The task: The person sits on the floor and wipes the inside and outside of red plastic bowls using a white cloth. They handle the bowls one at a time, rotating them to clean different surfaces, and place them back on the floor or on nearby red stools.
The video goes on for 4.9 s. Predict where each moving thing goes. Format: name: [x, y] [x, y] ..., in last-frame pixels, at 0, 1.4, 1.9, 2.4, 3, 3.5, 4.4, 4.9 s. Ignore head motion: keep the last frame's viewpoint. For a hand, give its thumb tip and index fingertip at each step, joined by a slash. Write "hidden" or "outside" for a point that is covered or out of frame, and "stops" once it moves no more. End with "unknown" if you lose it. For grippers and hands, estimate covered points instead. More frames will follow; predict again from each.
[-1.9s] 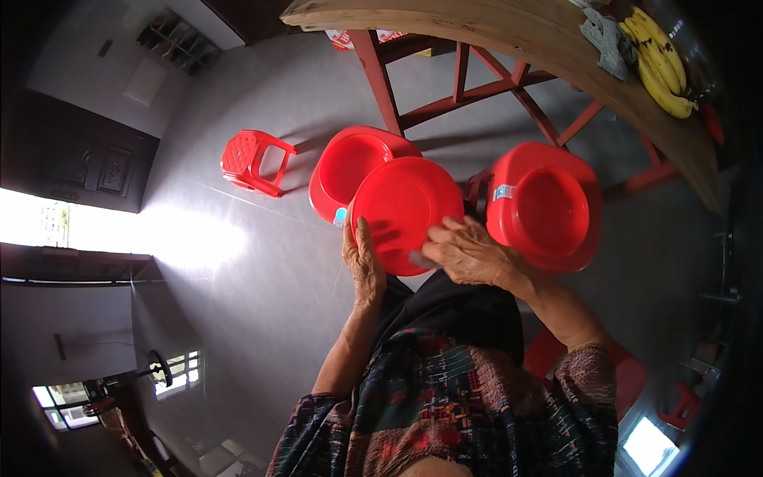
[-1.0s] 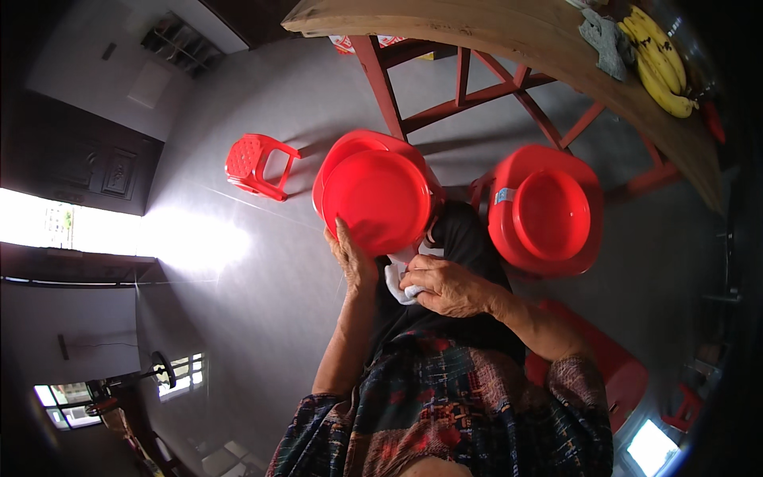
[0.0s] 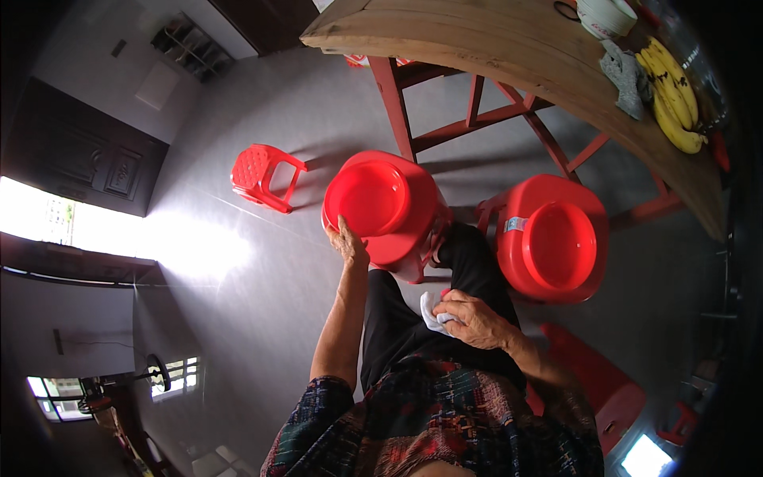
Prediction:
red plastic bowl: [559, 246] [559, 246] [559, 246] [559, 246] [560, 246] [558, 247] [557, 219] [501, 227]
white cloth: [434, 314] [449, 320] [498, 306] [567, 302] [573, 292] [574, 293] [624, 285] [497, 244]
left hand: [339, 212]/[328, 220] [351, 216]/[328, 219] [462, 227]/[460, 223] [519, 245]/[506, 239] [520, 244]/[510, 239] [520, 242]/[511, 236] [522, 231]/[519, 213] [464, 237]/[455, 211]
right hand: [447, 325]/[435, 314] [460, 330]/[450, 319] [508, 319]/[501, 306] [572, 312]/[570, 301] [575, 293]/[579, 284] [577, 293]/[579, 286] [624, 295]/[628, 281] [500, 264]/[496, 251]

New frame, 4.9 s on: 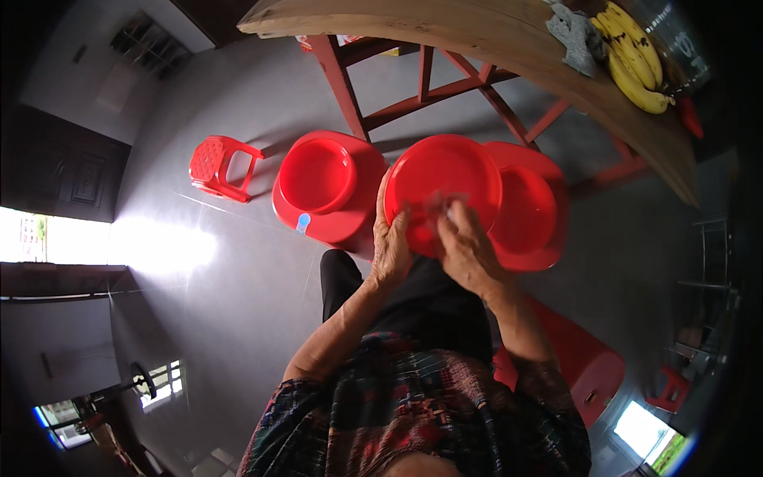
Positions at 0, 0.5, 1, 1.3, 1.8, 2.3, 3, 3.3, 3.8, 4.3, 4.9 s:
red plastic bowl: [444, 193] [432, 207] [412, 204] [403, 201] [403, 206] [393, 205] [389, 195] [386, 211] [380, 208] [378, 197] [384, 214]
white cloth: [444, 212] [425, 177] [384, 218] [414, 185] [401, 182] [402, 221] [378, 235] [393, 241] [373, 233] [378, 236] [418, 175]
left hand: [407, 207]/[398, 182] [390, 219]/[386, 198] [369, 215]/[379, 201] [360, 217]/[365, 201] [363, 220]/[366, 206] [354, 217]/[341, 195] [370, 227]/[360, 210] [348, 228]/[336, 206] [349, 226]/[336, 203] [368, 230]/[330, 206] [346, 218]/[343, 200]
right hand: [448, 234]/[443, 219] [430, 197]/[428, 170] [398, 239]/[382, 220] [418, 208]/[415, 178] [407, 208]/[398, 182] [418, 236]/[391, 220] [389, 253]/[378, 240] [409, 251]/[387, 234] [371, 276]/[358, 242] [387, 256]/[368, 235] [428, 208]/[428, 199]

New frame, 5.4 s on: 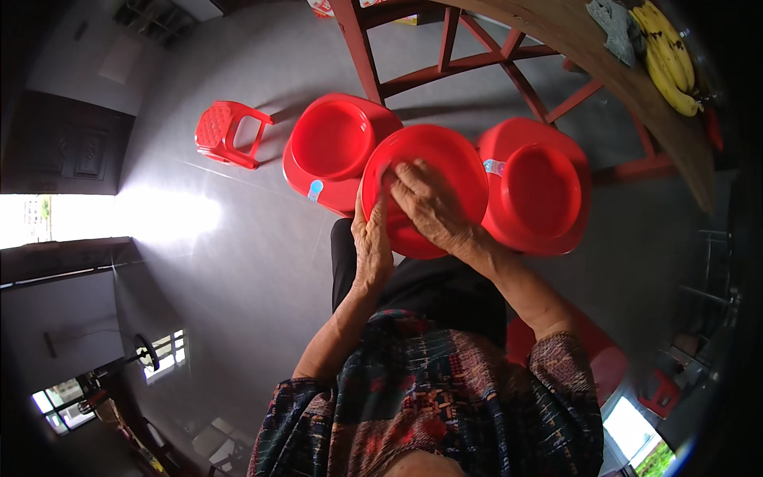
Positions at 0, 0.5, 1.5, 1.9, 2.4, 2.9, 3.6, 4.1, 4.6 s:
red plastic bowl: [424, 191] [425, 193] [420, 198] [412, 193] [413, 191] [421, 173] [419, 184] [428, 202] [436, 237]
white cloth: [391, 180] [402, 220] [439, 136] [417, 229] [428, 221] [412, 209] [400, 230] [423, 221] [446, 199]
left hand: [375, 195]/[375, 178] [380, 201]/[380, 179] [377, 211]/[374, 174] [371, 202]/[364, 170] [415, 251]/[399, 237] [430, 232]/[428, 209] [423, 240]/[423, 217] [433, 262]/[436, 244] [433, 279]/[436, 255]
right hand: [403, 196]/[398, 182] [410, 231]/[401, 213] [424, 165]/[400, 153] [436, 256]/[432, 235] [451, 224]/[441, 217] [413, 233]/[418, 205] [417, 238]/[409, 228] [430, 225]/[425, 212] [442, 206]/[432, 189]

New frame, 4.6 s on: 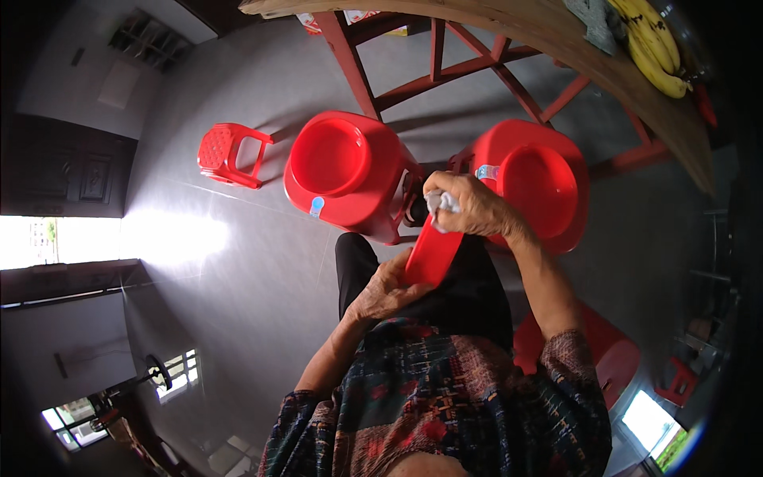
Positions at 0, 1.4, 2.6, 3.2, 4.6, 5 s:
red plastic bowl: [434, 244] [385, 205] [395, 207] [425, 241] [408, 237] [379, 202]
white cloth: [441, 207] [403, 166] [387, 213] [411, 216] [429, 173] [428, 226]
left hand: [434, 287]/[436, 263] [384, 241]/[378, 202] [421, 262]/[412, 246] [430, 286]/[424, 246] [404, 302]/[392, 241] [332, 242]/[352, 205]
right hand: [438, 214]/[427, 199] [413, 204]/[411, 168] [401, 223]/[393, 205] [412, 227]/[413, 209] [439, 176]/[429, 162] [429, 238]/[431, 215]

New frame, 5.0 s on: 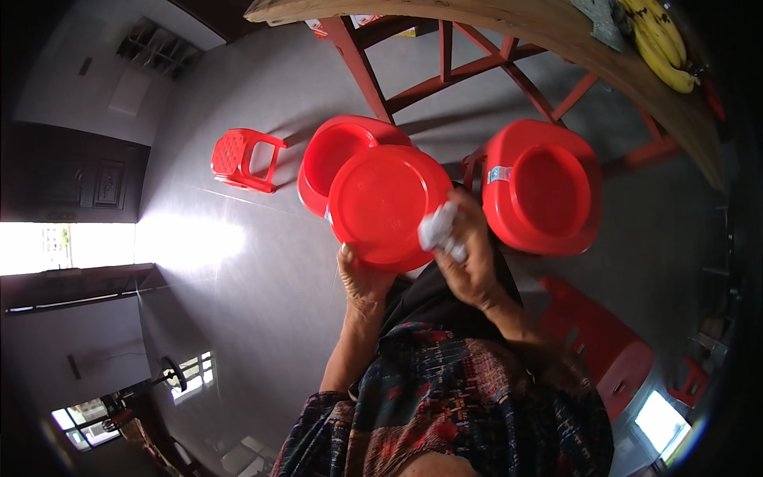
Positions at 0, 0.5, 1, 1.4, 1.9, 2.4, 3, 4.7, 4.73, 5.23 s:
red plastic bowl: [391, 207] [402, 221] [395, 202] [407, 205] [422, 215] [401, 206] [434, 228] [412, 207] [417, 207] [408, 219]
white cloth: [440, 230] [436, 159] [410, 252] [430, 195] [390, 205] [438, 208] [441, 169] [472, 183] [475, 181] [485, 191]
left hand: [346, 248]/[364, 211] [346, 259]/[368, 221] [351, 223]/[371, 199] [365, 218]/[388, 197] [371, 219]/[410, 202] [347, 217]/[388, 198] [414, 252]/[423, 263] [454, 256]/[441, 218] [454, 258]/[437, 212] [378, 239]/[376, 217]
right hand: [441, 242]/[443, 219] [452, 176]/[442, 152] [423, 258]/[414, 246] [443, 218]/[440, 190] [401, 228]/[391, 203] [442, 231]/[442, 201] [451, 173]/[445, 165] [457, 196]/[465, 171] [461, 195]/[468, 171] [493, 183]/[489, 173]

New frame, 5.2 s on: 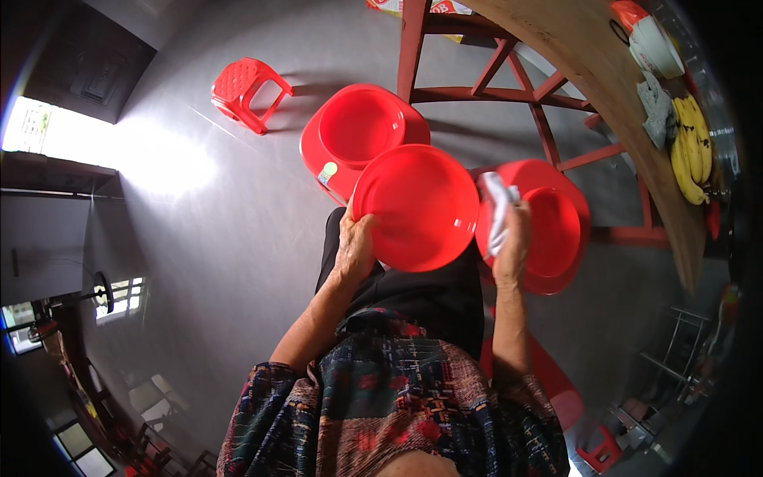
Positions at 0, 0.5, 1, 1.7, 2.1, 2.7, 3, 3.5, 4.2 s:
red plastic bowl: [415, 207] [425, 212] [438, 222] [428, 223] [433, 218] [427, 212] [436, 213] [436, 216] [433, 210]
white cloth: [497, 209] [437, 171] [442, 210] [421, 253] [438, 178] [432, 206] [410, 197] [425, 190] [452, 216]
left hand: [379, 216]/[382, 193] [389, 198]/[391, 182] [402, 203]/[401, 182] [387, 196]/[391, 188] [363, 195]/[396, 200] [358, 188]/[391, 192] [369, 189]/[395, 190] [375, 190]/[396, 188] [382, 189]/[391, 172]
right hand: [510, 205]/[505, 194] [455, 203]/[449, 179] [443, 220]/[446, 193] [432, 263]/[413, 236] [435, 192]/[445, 166] [445, 219]/[438, 202] [415, 216]/[415, 208] [428, 214]/[427, 204] [454, 236]/[455, 228]

